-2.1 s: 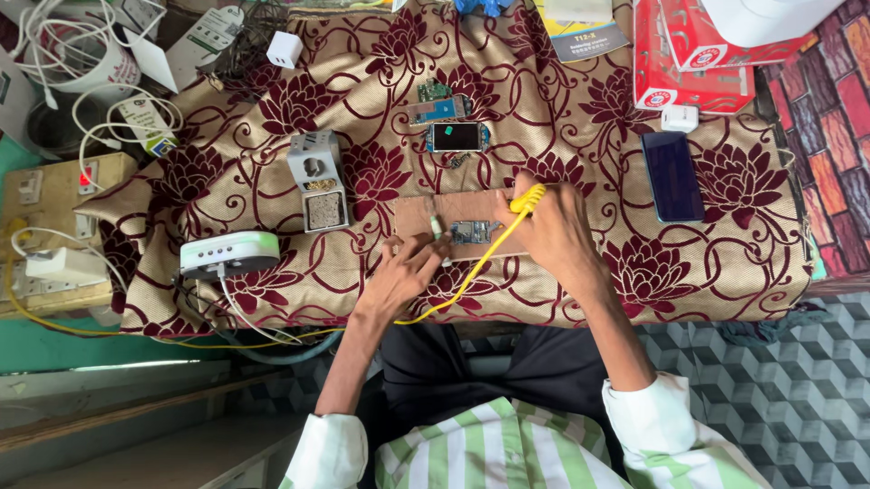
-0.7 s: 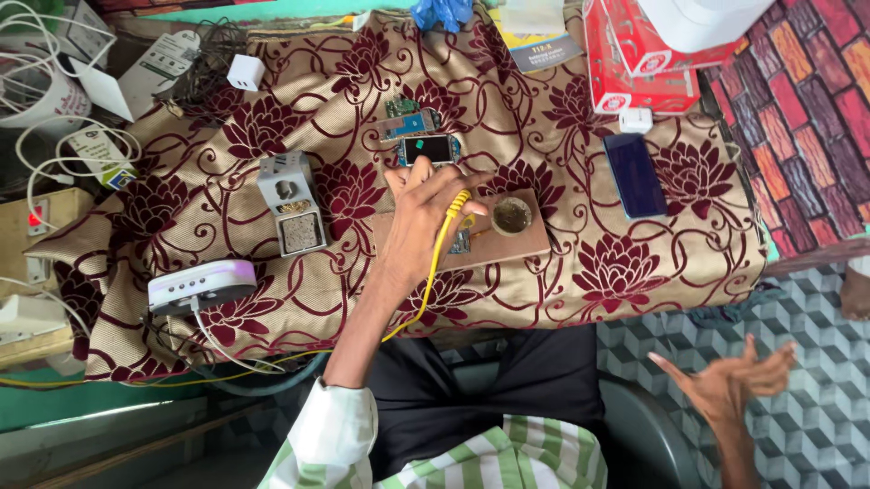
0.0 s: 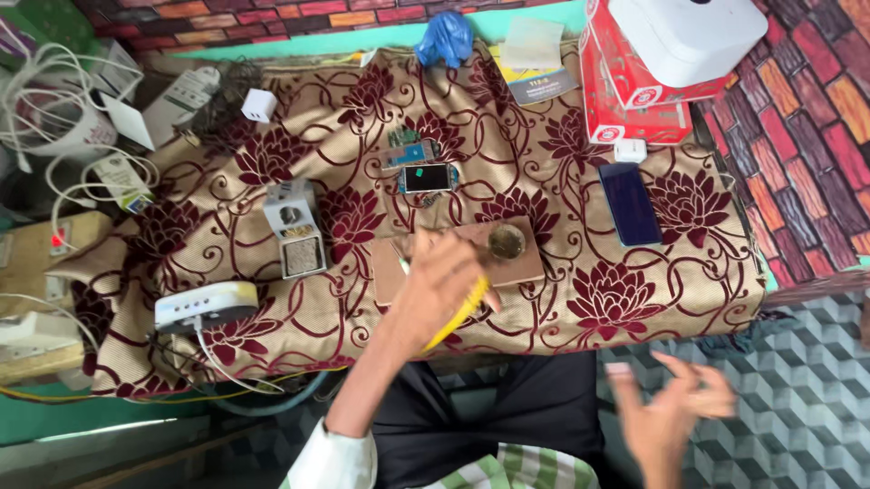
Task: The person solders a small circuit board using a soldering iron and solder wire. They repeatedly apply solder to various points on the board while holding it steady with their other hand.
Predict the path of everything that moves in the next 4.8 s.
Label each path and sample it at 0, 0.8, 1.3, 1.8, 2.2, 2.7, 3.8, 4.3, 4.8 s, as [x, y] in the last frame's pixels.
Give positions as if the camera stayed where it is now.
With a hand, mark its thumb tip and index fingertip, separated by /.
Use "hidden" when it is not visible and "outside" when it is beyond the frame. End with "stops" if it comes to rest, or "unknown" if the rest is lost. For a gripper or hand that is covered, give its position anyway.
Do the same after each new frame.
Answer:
yellow soldering iron: [474, 291] [576, 327] [570, 283] [556, 269] [553, 267] [551, 277] stops
small circuit board: [444, 267] [444, 267] [444, 267] [444, 267] [444, 267] [444, 267] [427, 279] [420, 266] [433, 264]
green and white precision screwdriver: [402, 261] [402, 261] [402, 261] [402, 261] [402, 261] [402, 261] [400, 269] [377, 251] [396, 267]
left hand: [485, 282]/[478, 277] [604, 427]/[610, 392] [437, 310]/[423, 262] [407, 302]/[428, 285] [414, 309]/[428, 291] [418, 320]/[436, 303] [400, 269]/[403, 256] [367, 265]/[362, 253] [386, 277]/[377, 268]
right hand: [615, 374]/[661, 361] [600, 352]/[627, 335] [583, 297]/[588, 280] [567, 277]/[570, 263] [565, 277]/[568, 263] [569, 287]/[572, 272] [593, 280]/[569, 274] stops

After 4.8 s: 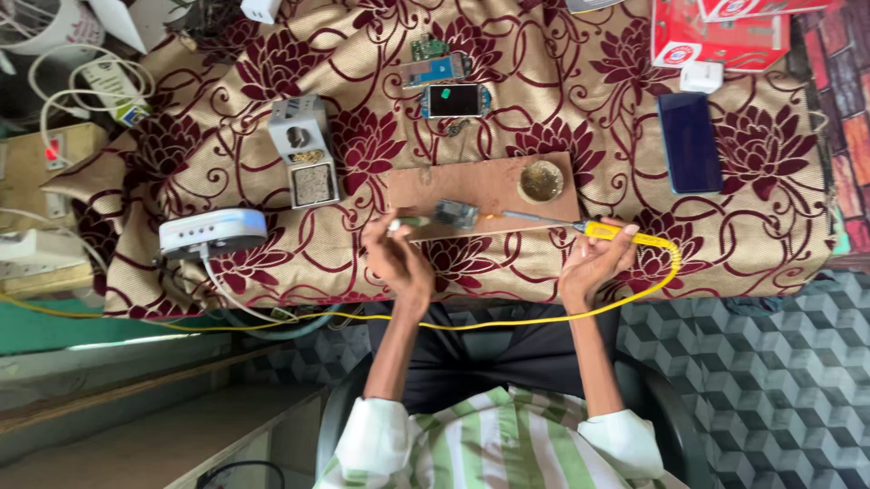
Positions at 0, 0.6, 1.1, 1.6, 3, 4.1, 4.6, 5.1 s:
yellow soldering iron: [585, 228] [581, 231] [584, 226] [588, 233] [578, 230] [566, 233] stops
small circuit board: [455, 213] [464, 211] [462, 210] [464, 222] [456, 217] [452, 224] [450, 237] [447, 223]
green and white precision screwdriver: [412, 221] [453, 217] [446, 191] [418, 220] [407, 198] [417, 191] [416, 195] [416, 215]
left hand: [402, 222]/[392, 211] [440, 224]/[433, 213] [434, 191]/[432, 184] [397, 217]/[402, 202] [396, 198]/[383, 169] [406, 192]/[412, 174] [410, 198]/[401, 166] [411, 217]/[408, 195]
right hand: [638, 235]/[610, 227] [635, 234]/[606, 225] [638, 232]/[608, 225] [640, 236]/[611, 231] [634, 238]/[601, 231] [623, 236]/[593, 231] stops

